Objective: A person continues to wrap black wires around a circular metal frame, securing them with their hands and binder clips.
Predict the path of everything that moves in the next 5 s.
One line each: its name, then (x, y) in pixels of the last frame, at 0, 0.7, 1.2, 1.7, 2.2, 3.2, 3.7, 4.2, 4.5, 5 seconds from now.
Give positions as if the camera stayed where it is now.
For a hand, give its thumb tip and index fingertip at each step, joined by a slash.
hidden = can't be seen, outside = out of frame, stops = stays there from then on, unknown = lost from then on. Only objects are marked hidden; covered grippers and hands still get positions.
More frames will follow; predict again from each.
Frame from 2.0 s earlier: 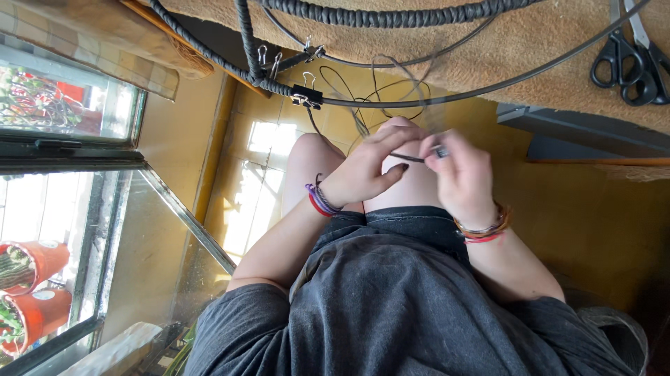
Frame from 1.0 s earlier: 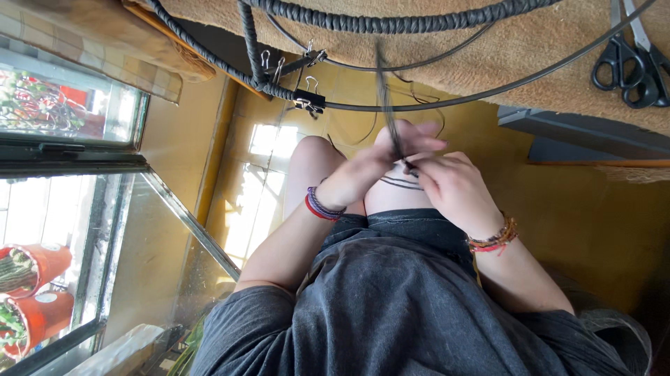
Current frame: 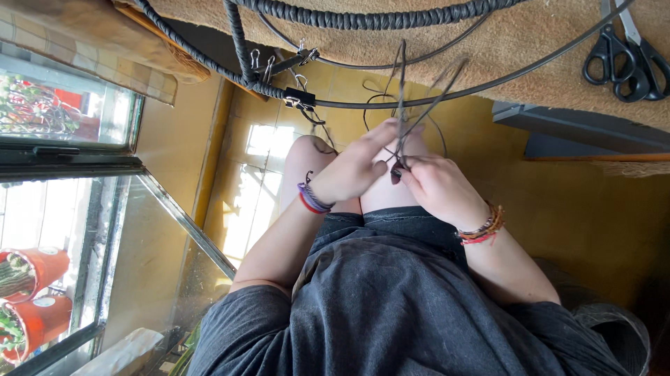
long black cord: (399, 159) (403, 156) (409, 153) (410, 171) (410, 161) (409, 180) (410, 166) (406, 177) (412, 180) (402, 159)
left hand: (382, 171)/(408, 145) (401, 157)/(402, 169) (400, 158)/(407, 157) (375, 170)/(380, 176) (387, 161)/(384, 163) (393, 168)/(402, 159) (396, 155)/(412, 144) (393, 169)/(410, 152) (388, 186)/(386, 189) (387, 171)/(400, 161)
right hand: (401, 172)/(403, 185) (419, 162)/(408, 162) (427, 177)/(408, 142) (452, 164)/(441, 121) (477, 151)/(447, 121) (442, 166)/(420, 150) (445, 158)/(427, 146) (435, 168)/(427, 177) (440, 160)/(415, 148) (437, 156)/(422, 171)

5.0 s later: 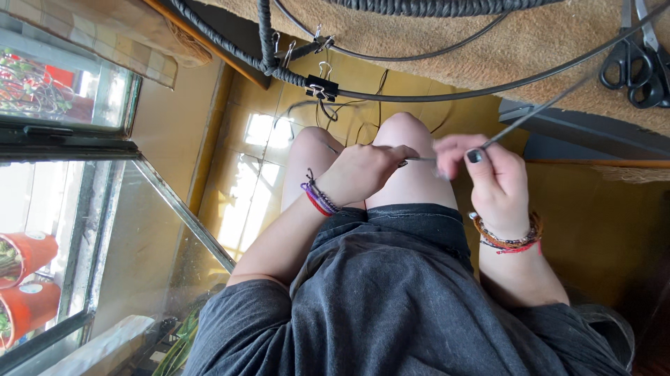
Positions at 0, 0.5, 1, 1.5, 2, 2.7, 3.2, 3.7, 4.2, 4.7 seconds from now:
long black cord: (421, 159) (391, 176) (349, 141) (346, 137) (353, 128) (359, 126) (362, 56) (373, 96) (364, 164) (382, 158)
large black binder clip: (321, 88) (321, 88) (321, 88) (320, 91) (544, 93) (529, 71) (523, 84) stops
left hand: (402, 170)/(416, 160) (378, 159)/(393, 146) (328, 113)/(346, 125) (332, 116)/(348, 129) (324, 110)/(339, 128) (346, 106)/(350, 113) (386, 6)/(385, 22) (348, 121)/(341, 94) (347, 176)/(344, 179) (359, 156)/(345, 158)
right hand: (460, 158)/(442, 172) (433, 173)/(433, 135) (412, 158)/(411, 128) (330, 90)/(337, 85) (548, 89)/(551, 81) (477, 119)/(504, 59) (351, 109)/(343, 99) (361, 107)/(359, 106) (359, 102)/(340, 77) (384, 122)/(368, 87)

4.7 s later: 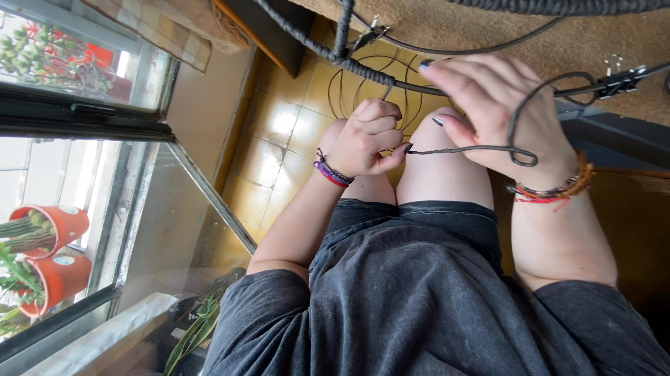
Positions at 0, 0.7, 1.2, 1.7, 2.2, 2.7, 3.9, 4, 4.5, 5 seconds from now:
long black cord: (429, 151) (412, 189) (458, 152) (438, 42) (378, 125) (420, 125) (432, 119) (427, 122) (406, 117) (380, 149)
left hand: (406, 148)/(389, 149) (351, 142)/(351, 167) (414, 90)/(401, 112) (419, 51)/(436, 7) (342, 161)/(360, 170) (407, 142)/(389, 145) (393, 140)/(376, 143) (384, 132)/(366, 121) (391, 100)/(395, 115) (398, 110)/(407, 114)
right hand: (439, 113)/(428, 75) (423, 93)/(409, 54) (423, 98)/(412, 85) (439, 93)/(396, 73) (437, 97)/(424, 81) (471, 48)/(448, 38) (497, 102)/(494, 96) (489, 93)/(496, 96) (391, 244)/(387, 247) (409, 162)/(392, 134)

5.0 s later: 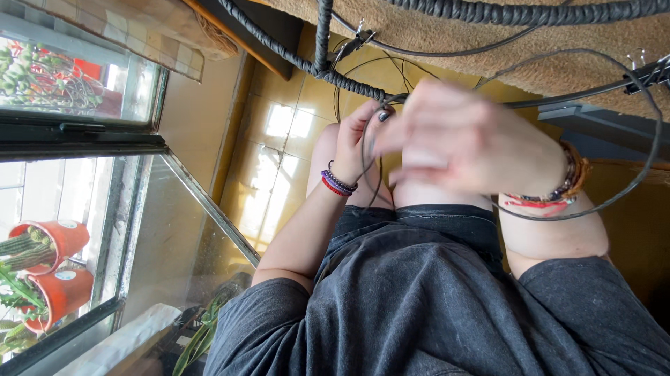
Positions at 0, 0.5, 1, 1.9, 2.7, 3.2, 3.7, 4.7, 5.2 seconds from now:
long black cord: (368, 162) (382, 182) (410, 57) (419, 170) (436, 137) (418, 115) (406, 49) (395, 131) (403, 133)
left hand: (386, 119)/(397, 121) (383, 123)/(389, 137) (433, 20)/(440, 22) (395, 162)/(390, 170) (405, 150)/(371, 96) (395, 102)/(400, 124) (419, 18)/outside (380, 172)/(389, 166) (366, 153)/(369, 160)
right hand: (395, 180)/(377, 151) (450, 94)/(473, 102) (411, 115)/(386, 99) (407, 109)/(392, 94) (570, 69)/(543, 88) (426, 87)/(405, 92) (425, 107)/(393, 92) (425, 99)/(411, 92) (446, 109)/(439, 99)

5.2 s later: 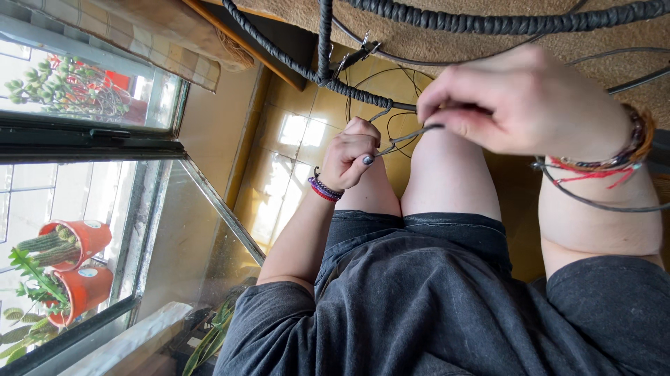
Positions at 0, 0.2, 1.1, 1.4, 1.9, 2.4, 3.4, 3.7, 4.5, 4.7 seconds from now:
long black cord: (403, 141) (416, 123) (428, 152) (410, 73) (407, 66) (397, 153) (415, 163) (420, 57) (437, 86) (425, 121)
left hand: (369, 160)/(373, 167) (366, 162)/(367, 168) (376, 141)/(391, 151) (416, 48)/(431, 56) (413, 45)/(414, 10) (373, 171)/(385, 176) (384, 126)/(397, 136) (416, 51)/(433, 53) (411, 117)/(410, 97) (389, 158)/(397, 153)
right hand: (441, 118)/(434, 109) (508, 56)/(493, 44) (498, 67)/(461, 73) (432, 125)/(416, 103) (435, 124)/(394, 98) (436, 118)/(389, 116) (450, 132)/(510, 118) (461, 120)/(427, 73) (450, 132)/(415, 111) (450, 132)/(413, 73)

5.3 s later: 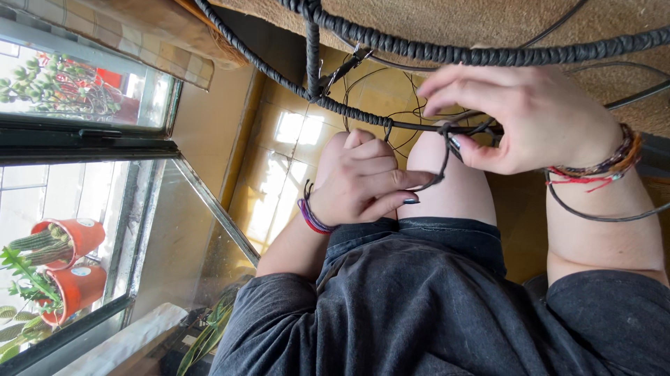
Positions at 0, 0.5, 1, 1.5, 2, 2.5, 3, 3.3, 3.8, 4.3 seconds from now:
long black cord: (442, 167) (454, 191) (429, 200) (420, 68) (451, 125) (411, 170) (420, 159) (408, 140) (427, 148) (416, 183)
left hand: (408, 202)/(427, 190) (405, 204)/(437, 190) (402, 138)/(404, 147) (432, 70)/(455, 53) (410, 141)/(400, 122) (387, 196)/(409, 184) (406, 166)/(416, 158) (366, 162)/(381, 161) (393, 163)/(406, 152) (395, 151)/(390, 142)
right hand: (457, 134)/(434, 114) (519, 206)/(516, 193) (484, 152)/(466, 146) (450, 135)/(395, 102) (445, 127)/(403, 125) (433, 154)/(422, 128) (430, 175)/(445, 151) (478, 111)/(473, 101) (499, 126)/(484, 120) (427, 121)/(445, 120)

